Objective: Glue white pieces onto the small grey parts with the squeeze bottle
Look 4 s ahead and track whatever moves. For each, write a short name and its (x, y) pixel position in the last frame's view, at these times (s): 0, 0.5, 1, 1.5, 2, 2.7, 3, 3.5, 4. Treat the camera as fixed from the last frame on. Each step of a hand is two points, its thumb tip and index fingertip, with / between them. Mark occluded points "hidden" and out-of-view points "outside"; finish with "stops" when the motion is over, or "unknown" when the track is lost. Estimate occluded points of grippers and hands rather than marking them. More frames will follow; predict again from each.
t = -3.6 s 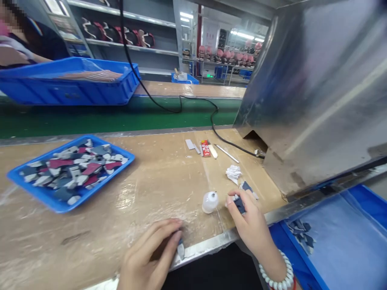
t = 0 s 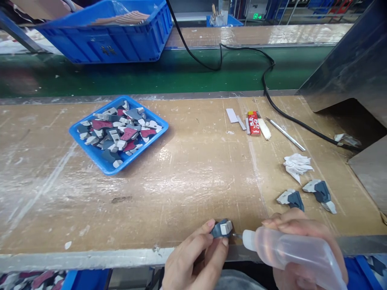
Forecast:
translucent squeeze glue bottle: (293, 255) (328, 263) (323, 264) (316, 268) (315, 280) outside (313, 223) (261, 199) (276, 244)
small grey part with white pieces: (222, 229) (225, 232) (229, 236) (227, 230) (227, 227) (226, 230) (226, 232) (223, 246) outside
right hand: (291, 274)/(281, 238) (334, 268)/(312, 238) (316, 263)/(304, 242) (294, 280)/(289, 243) outside/(287, 247) outside/(284, 267) (296, 230)/(310, 213) (249, 208)/(263, 183) unknown

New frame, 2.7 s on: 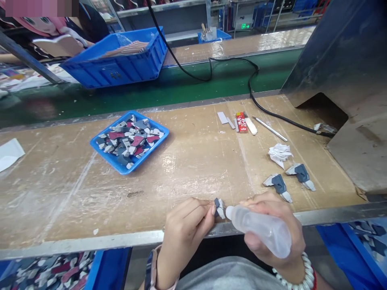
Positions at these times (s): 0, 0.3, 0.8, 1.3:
translucent squeeze glue bottle: (260, 228) (279, 190) (248, 183) (242, 199)
small grey part with white pieces: (219, 208) (219, 210) (215, 218) (239, 284)
left hand: (213, 208)/(218, 213) (212, 212)/(216, 218) (215, 224)/(217, 211) outside/(234, 267)
right hand: (240, 237)/(249, 214) (267, 197)/(282, 186) (237, 190)/(250, 170) outside/(221, 259)

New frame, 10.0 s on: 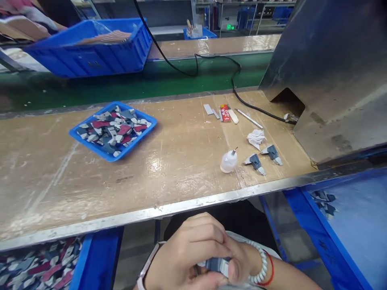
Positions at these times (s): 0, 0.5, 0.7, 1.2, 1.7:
small grey part with white pieces: (216, 266) outside outside outside outside
left hand: outside/(235, 263) outside/(243, 288) outside/(243, 287) outside/(241, 283) outside/(242, 283)
right hand: outside/(188, 274) outside outside outside outside

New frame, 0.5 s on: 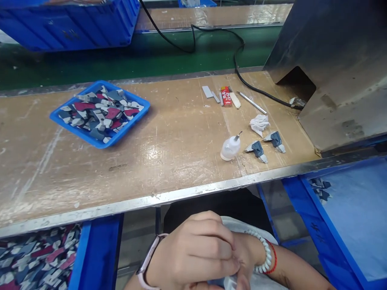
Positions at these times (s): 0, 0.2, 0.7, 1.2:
right hand: outside/(190, 275) outside/(183, 279) outside/(183, 276) outside/(190, 274)

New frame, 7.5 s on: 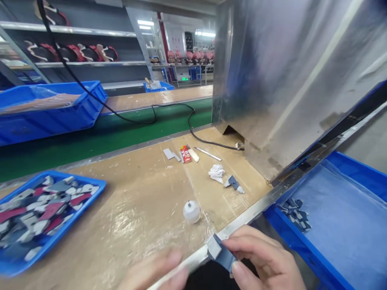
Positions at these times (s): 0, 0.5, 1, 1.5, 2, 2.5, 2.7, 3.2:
translucent squeeze glue bottle: (192, 212) (192, 212) (192, 212) (196, 216) (205, 213) (209, 220) (211, 224) (192, 245)
small grey part with white pieces: hidden hidden (171, 274) (153, 272) (156, 251) (156, 259) stops

